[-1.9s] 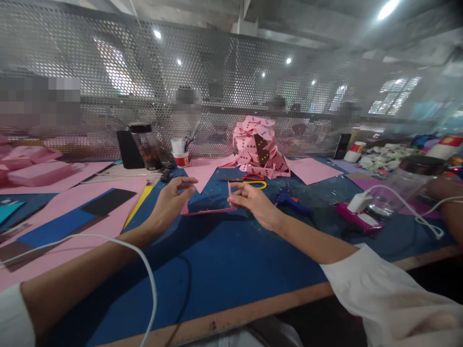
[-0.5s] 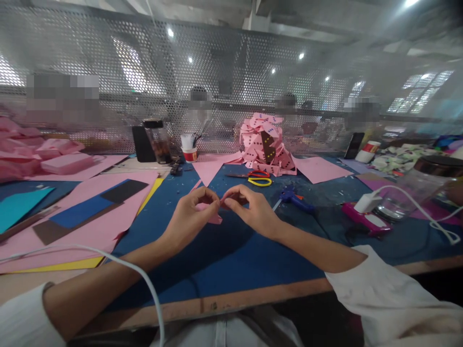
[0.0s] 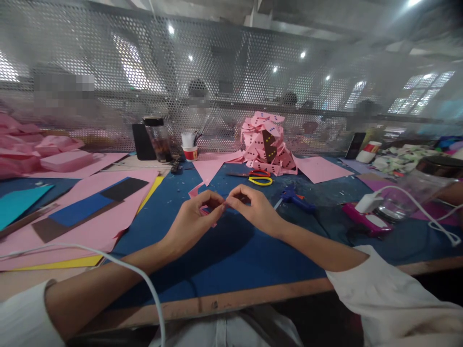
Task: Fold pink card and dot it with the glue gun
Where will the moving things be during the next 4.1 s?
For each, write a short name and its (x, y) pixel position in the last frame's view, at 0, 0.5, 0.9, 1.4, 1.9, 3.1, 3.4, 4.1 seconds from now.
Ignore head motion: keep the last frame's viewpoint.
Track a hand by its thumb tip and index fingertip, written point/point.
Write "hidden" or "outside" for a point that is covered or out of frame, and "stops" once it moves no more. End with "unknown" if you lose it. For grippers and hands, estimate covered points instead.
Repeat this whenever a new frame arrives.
notched pink card strip: (205, 209) (205, 209) (204, 209) (203, 208) (204, 208) (206, 198) (208, 189) (207, 189)

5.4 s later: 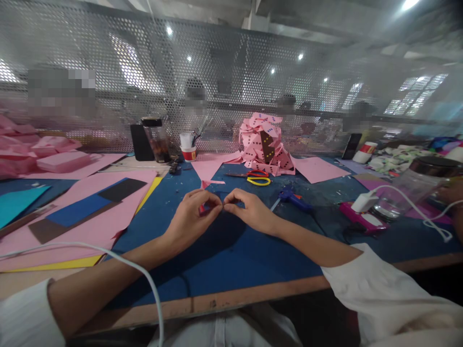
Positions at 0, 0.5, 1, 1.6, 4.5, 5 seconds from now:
notched pink card strip: (206, 188) (207, 187) (208, 185) (209, 185) (211, 202) (212, 204)

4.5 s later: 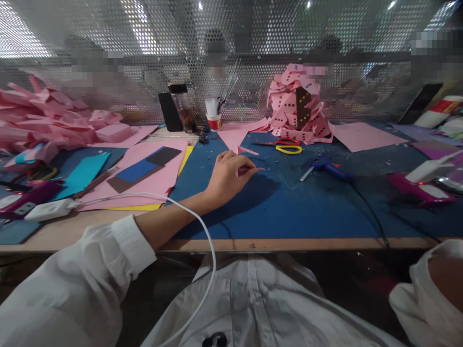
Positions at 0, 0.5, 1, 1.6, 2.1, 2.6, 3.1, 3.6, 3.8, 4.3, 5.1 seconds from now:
notched pink card strip: (243, 166) (244, 167) (245, 170) (246, 159) (241, 172) (223, 194) (223, 194) (225, 192) (225, 193) (226, 195) (227, 196)
left hand: (255, 169)/(253, 170) (256, 170)/(253, 171) (259, 174)/(256, 173) (259, 175)/(265, 174) (246, 154)/(245, 142) (244, 152)/(245, 150) (246, 152)/(247, 153) (246, 150)/(245, 152) (247, 151)/(245, 153) (248, 154)/(246, 155) (249, 159)/(248, 160)

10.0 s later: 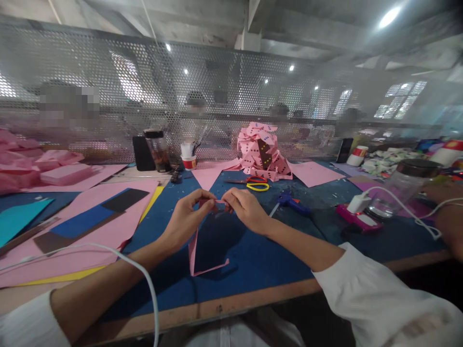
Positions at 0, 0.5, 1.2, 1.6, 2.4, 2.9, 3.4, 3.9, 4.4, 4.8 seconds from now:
notched pink card strip: (193, 249) (193, 248) (192, 249) (193, 248) (193, 247) (196, 239) (196, 237) (209, 215) (217, 197) (218, 198)
left hand: (214, 201)/(217, 202) (213, 200)/(216, 201) (214, 201)/(216, 202) (213, 201)/(216, 202) (213, 200)/(216, 202) (212, 197)/(214, 197) (208, 194)/(210, 192) (200, 185)/(201, 182) (203, 187)/(207, 182) (204, 195)/(206, 192)
right hand: (225, 196)/(223, 205) (222, 202)/(222, 206) (221, 203)/(221, 204) (220, 203)/(221, 205) (223, 203)/(222, 207) (229, 193)/(224, 191) (198, 268)/(209, 243) (222, 222)/(217, 223) (239, 193)/(237, 195) (239, 192)/(237, 194)

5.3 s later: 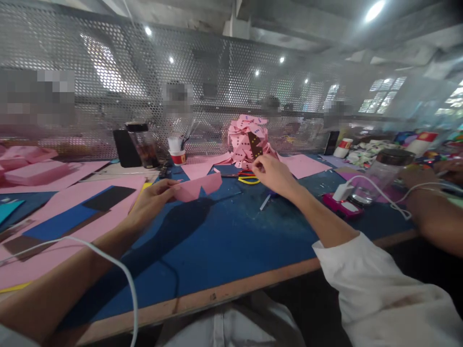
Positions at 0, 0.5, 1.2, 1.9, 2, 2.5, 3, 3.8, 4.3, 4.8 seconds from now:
notched pink card strip: (198, 187) (188, 175) (197, 184) (201, 191) stops
blue glue gun: (276, 193) (278, 193) (249, 164) (234, 191) (231, 194) (231, 198) stops
left hand: (184, 186)/(185, 187) (169, 175)/(172, 177) (180, 183)/(181, 187) (186, 189)/(189, 190) stops
right hand: (255, 167)/(254, 170) (285, 198)/(290, 194) (250, 178)/(249, 178) (233, 199)/(238, 203) (232, 203)/(238, 205) (232, 204)/(239, 205) (231, 206)/(239, 205) (230, 205)/(239, 205) (231, 205)/(242, 206) (231, 206)/(243, 206)

